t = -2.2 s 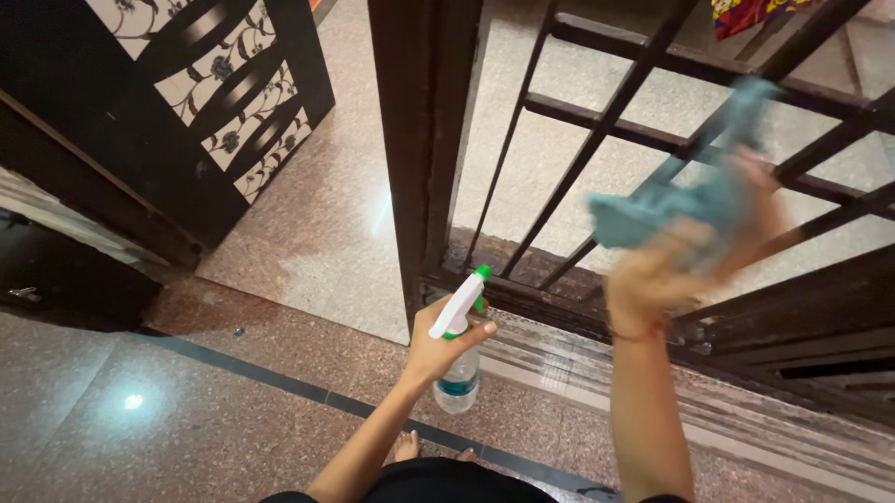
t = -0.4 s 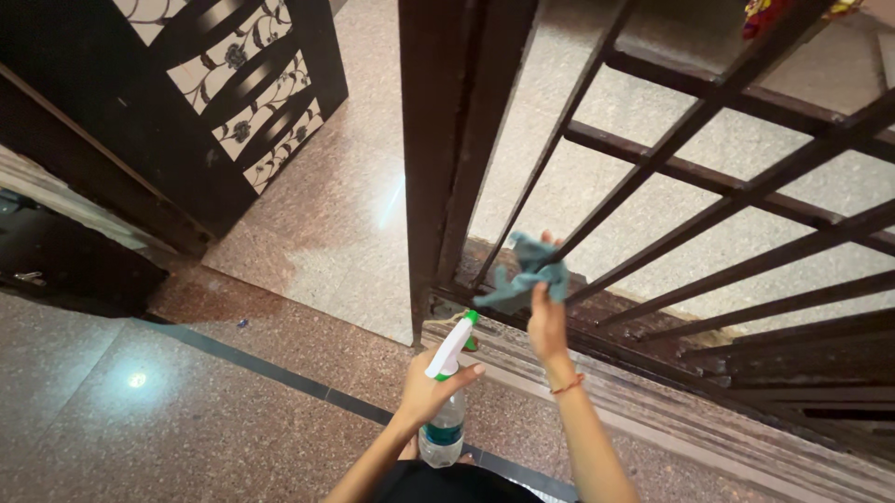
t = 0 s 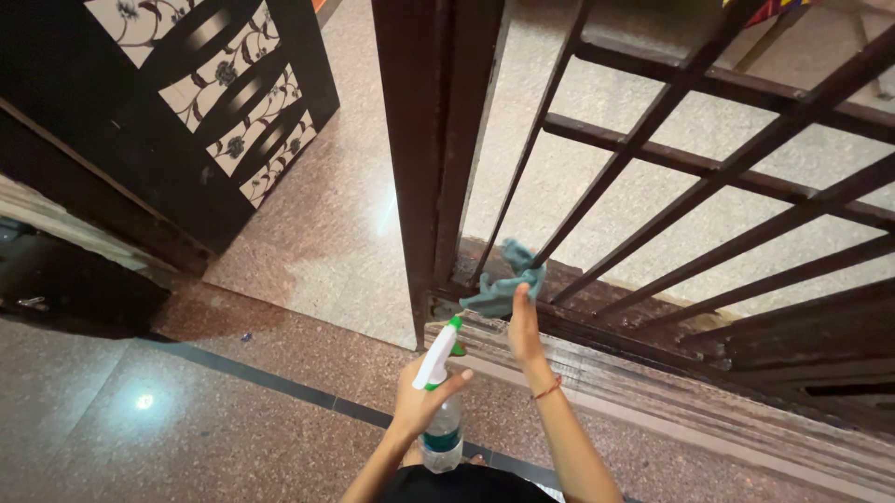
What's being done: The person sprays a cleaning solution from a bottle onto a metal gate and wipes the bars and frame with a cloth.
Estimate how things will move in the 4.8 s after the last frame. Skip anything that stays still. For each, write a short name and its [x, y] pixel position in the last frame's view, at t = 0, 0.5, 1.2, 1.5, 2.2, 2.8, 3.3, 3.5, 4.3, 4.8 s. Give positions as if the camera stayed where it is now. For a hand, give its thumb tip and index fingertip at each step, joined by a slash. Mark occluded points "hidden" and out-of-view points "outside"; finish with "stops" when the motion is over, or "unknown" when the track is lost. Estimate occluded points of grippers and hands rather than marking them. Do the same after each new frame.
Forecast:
clear spray bottle with white and green nozzle: [442, 402] [430, 403] [429, 400] [428, 403] [427, 403] [429, 403] [431, 413] [422, 411] [418, 400] [423, 401]
teal cleaning cloth: [509, 282] [592, 195] [521, 276] [560, 227] [548, 244] [524, 278] [651, 245] [715, 279] [598, 227] [621, 210]
left hand: [468, 376]/[460, 354] [453, 374]/[446, 351] [451, 372]/[444, 348] [454, 377]/[445, 352] [450, 375]/[443, 353] [454, 378]/[446, 354] [455, 384]/[444, 359] [440, 380]/[430, 357] [434, 369]/[428, 345] [441, 369]/[437, 353]
right hand: [523, 286]/[511, 274] [612, 186]/[606, 173] [541, 278]/[534, 270] [590, 229]/[577, 223] [589, 234]/[554, 221] [555, 273]/[537, 267] [731, 288]/[709, 218] [807, 374]/[825, 286] [559, 251]/[562, 232] [574, 204]/[576, 204]

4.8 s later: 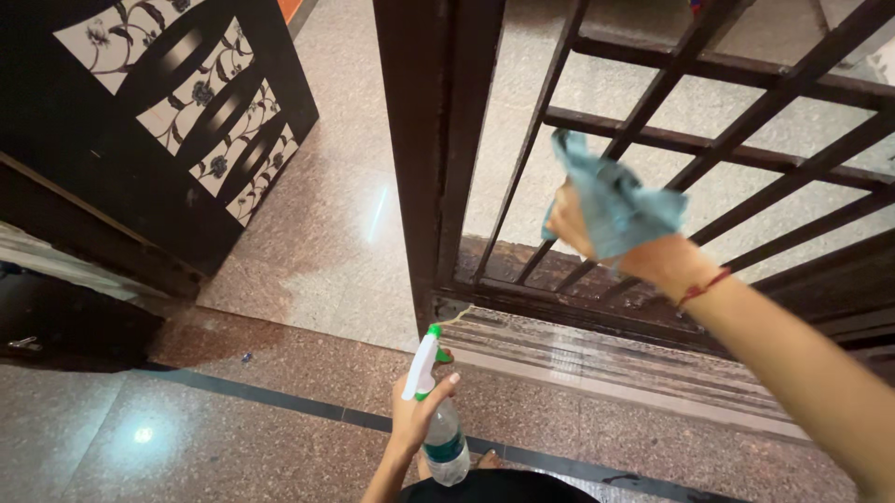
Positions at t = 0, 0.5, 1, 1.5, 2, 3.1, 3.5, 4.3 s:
teal cleaning cloth: [615, 203] [637, 176] [569, 237] [563, 242] [604, 179] [523, 328] [549, 175] [507, 134]
left hand: [454, 378]/[447, 363] [447, 390]/[439, 365] [452, 388]/[445, 368] [455, 391]/[447, 368] [463, 397]/[452, 374] [467, 394]/[453, 377] [464, 393]/[450, 371] [460, 385]/[446, 364]
right hand: [569, 201]/[570, 201] [608, 176]/[587, 190] [546, 237]/[534, 241] [549, 242]/[536, 245] [540, 227]/[560, 184] [564, 306]/[542, 301] [521, 214]/[542, 182] [453, 196]/[519, 133]

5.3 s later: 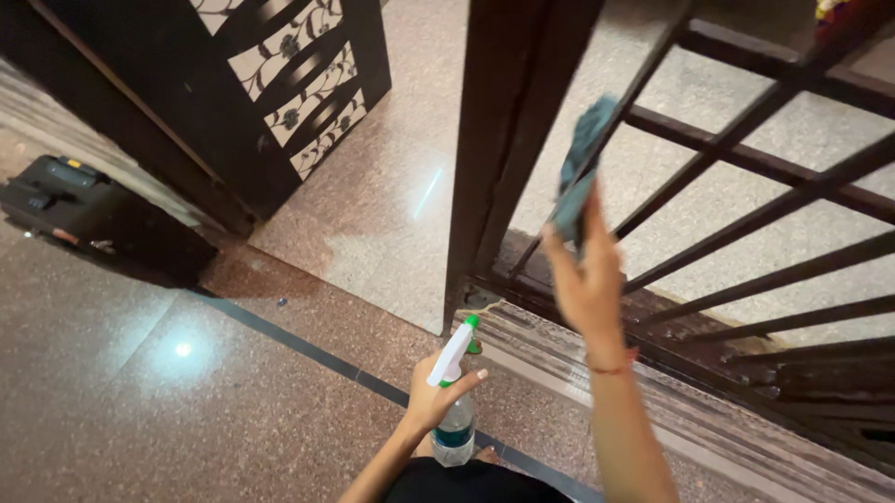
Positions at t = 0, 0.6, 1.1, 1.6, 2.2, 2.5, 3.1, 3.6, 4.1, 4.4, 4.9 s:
teal cleaning cloth: [583, 168] [547, 245] [565, 225] [600, 187] [547, 275] [673, 233] [617, 174] [663, 133] [565, 249] [586, 198] [641, 142]
right hand: [542, 223]/[585, 171] [536, 275]/[547, 248] [572, 250]/[575, 214] [599, 231]/[603, 184] [584, 273]/[560, 254] [688, 286]/[675, 256] [574, 189]/[577, 181] [584, 171]/[619, 177] [541, 270]/[545, 264] [566, 206]/[578, 204] [583, 179]/[590, 156]

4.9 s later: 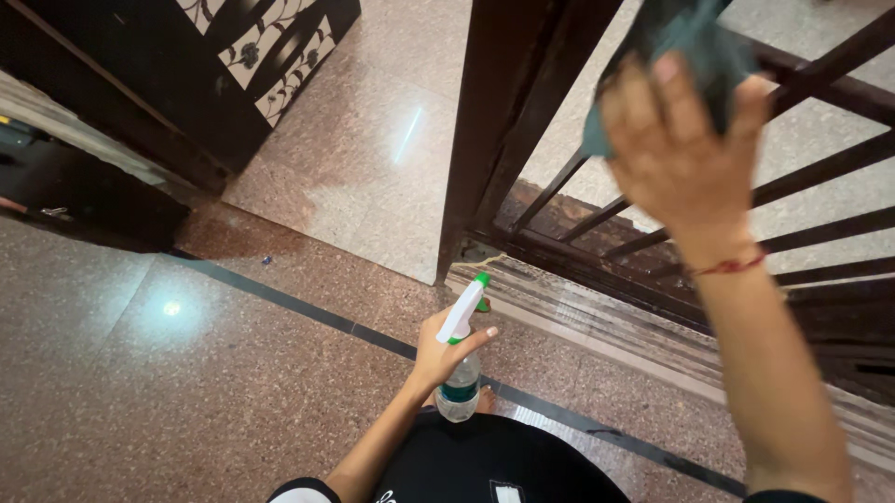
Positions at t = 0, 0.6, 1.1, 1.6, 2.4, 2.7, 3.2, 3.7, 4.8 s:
clear spray bottle with white and green nozzle: [459, 355] [463, 340] [468, 309] [459, 322] [439, 353] [438, 347] [431, 349] [432, 348] [426, 370]
teal cleaning cloth: [678, 63] [545, 204] [540, 208] [520, 228] [521, 234] [521, 227] [527, 227] [531, 227] [530, 219]
left hand: [493, 334]/[484, 307] [502, 306]/[488, 299] [510, 270]/[491, 277] [494, 294]/[480, 280] [471, 325]/[461, 310] [468, 320]/[459, 304] [458, 319]/[450, 310] [460, 317]/[450, 305] [455, 341]/[442, 329]
right hand: [607, 111]/[618, 81] [538, 235]/[524, 205] [542, 238]/[526, 209] [482, 251]/[502, 212] [490, 244]/[500, 205] [498, 228]/[505, 202] [500, 227]/[507, 193] [505, 222]/[521, 190] [502, 222]/[510, 188]

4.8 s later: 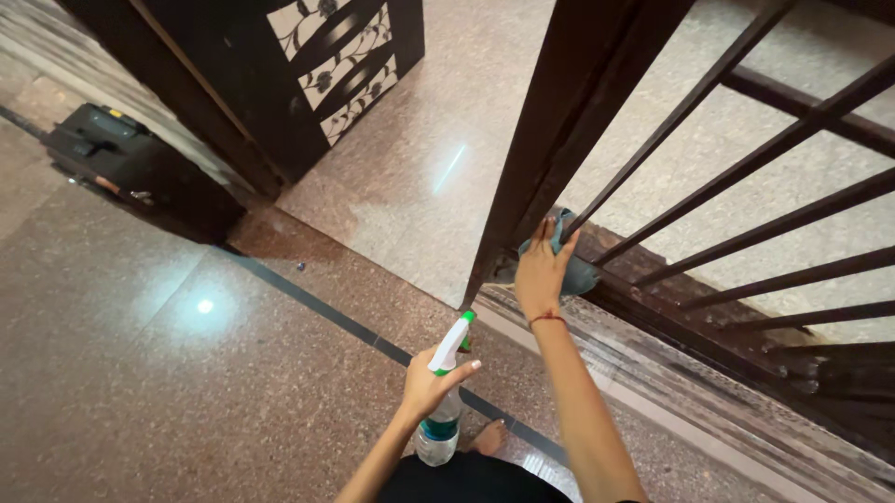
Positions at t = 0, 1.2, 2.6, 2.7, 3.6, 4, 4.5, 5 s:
clear spray bottle with white and green nozzle: [442, 393] [505, 299] [468, 367] [468, 367] [471, 374] stops
teal cleaning cloth: [562, 256] [755, 241] [564, 217] [584, 193] [575, 191] [537, 243] [564, 199] outside
left hand: [474, 368]/[463, 354] [556, 280]/[537, 266] [507, 343]/[496, 321] [509, 345]/[498, 322] [512, 356]/[500, 331] [506, 356]/[497, 332] [505, 353]/[497, 330] [497, 350]/[486, 325]
right hand: [534, 255]/[545, 223] [871, 284]/[832, 229] [544, 236]/[572, 199] [572, 207]/[585, 178] [546, 213]/[561, 185] [516, 257]/[513, 254] [559, 216]/[541, 214] [694, 41]/[638, 41]

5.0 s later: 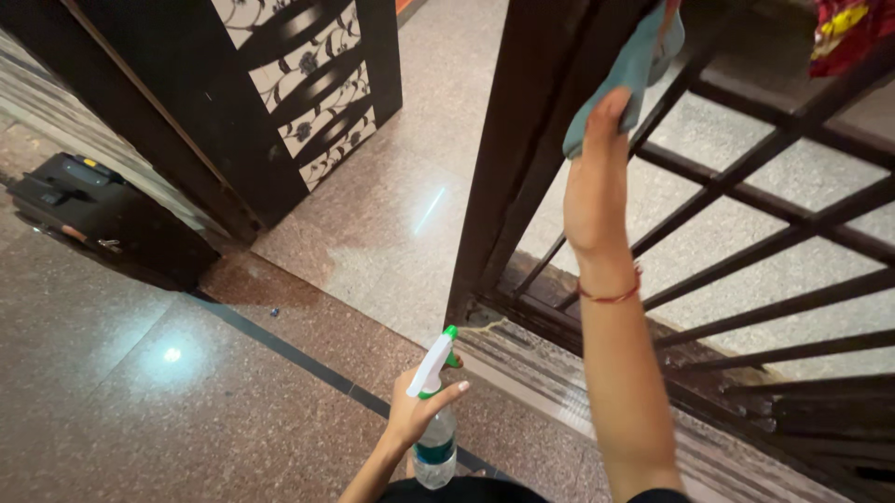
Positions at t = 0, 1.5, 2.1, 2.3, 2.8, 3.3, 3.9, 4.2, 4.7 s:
clear spray bottle with white and green nozzle: [435, 414] [432, 415] [430, 414] [432, 413] [423, 415] [411, 423] [418, 424] [422, 421] [429, 421]
teal cleaning cloth: [626, 77] [618, 112] [629, 84] [610, 129] [536, 256] [524, 252] [622, 85] [574, 186] [505, 282]
left hand: [463, 388]/[455, 363] [460, 387]/[452, 362] [457, 386]/[450, 360] [458, 383]/[450, 359] [445, 384]/[437, 359] [436, 391]/[427, 366] [447, 395]/[436, 373] [451, 393]/[441, 371] [460, 393]/[447, 368]
right hand: [610, 114]/[571, 111] [578, 178]/[611, 112] [523, 155]/[585, 101] [511, 180]/[561, 134] [492, 280]/[508, 250] [493, 286]/[508, 251] [530, 117]/[592, 65] [514, 231]/[540, 194] [507, 312]/[487, 281]

